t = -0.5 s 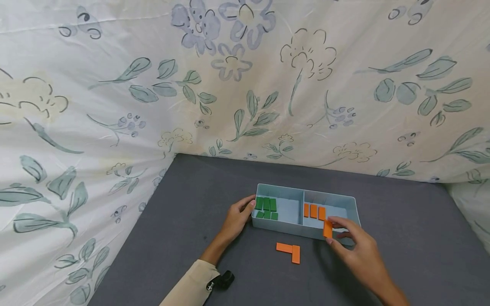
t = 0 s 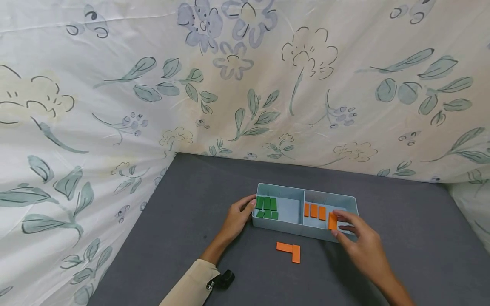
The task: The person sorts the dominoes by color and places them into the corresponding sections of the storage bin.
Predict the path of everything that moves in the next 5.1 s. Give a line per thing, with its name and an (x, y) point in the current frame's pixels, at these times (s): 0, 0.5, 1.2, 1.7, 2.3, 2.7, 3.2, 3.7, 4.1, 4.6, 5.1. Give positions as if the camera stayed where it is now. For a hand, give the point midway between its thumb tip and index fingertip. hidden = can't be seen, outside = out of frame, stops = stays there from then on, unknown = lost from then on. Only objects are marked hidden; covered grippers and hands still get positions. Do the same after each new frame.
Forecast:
right hand: (335, 223) (334, 216) (328, 214) (329, 216) (334, 211) (333, 209) (333, 210) (326, 218) (317, 230) (303, 245) (298, 252)

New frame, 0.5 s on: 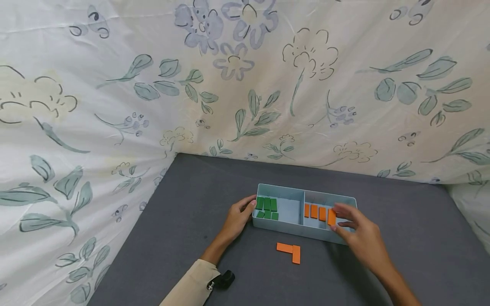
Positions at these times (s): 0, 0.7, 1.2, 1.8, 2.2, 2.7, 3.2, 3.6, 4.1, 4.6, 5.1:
right hand: (335, 216) (328, 214) (329, 216) (334, 211) (333, 209) (334, 210) (327, 218) (317, 230) (303, 245) (299, 252) (295, 255)

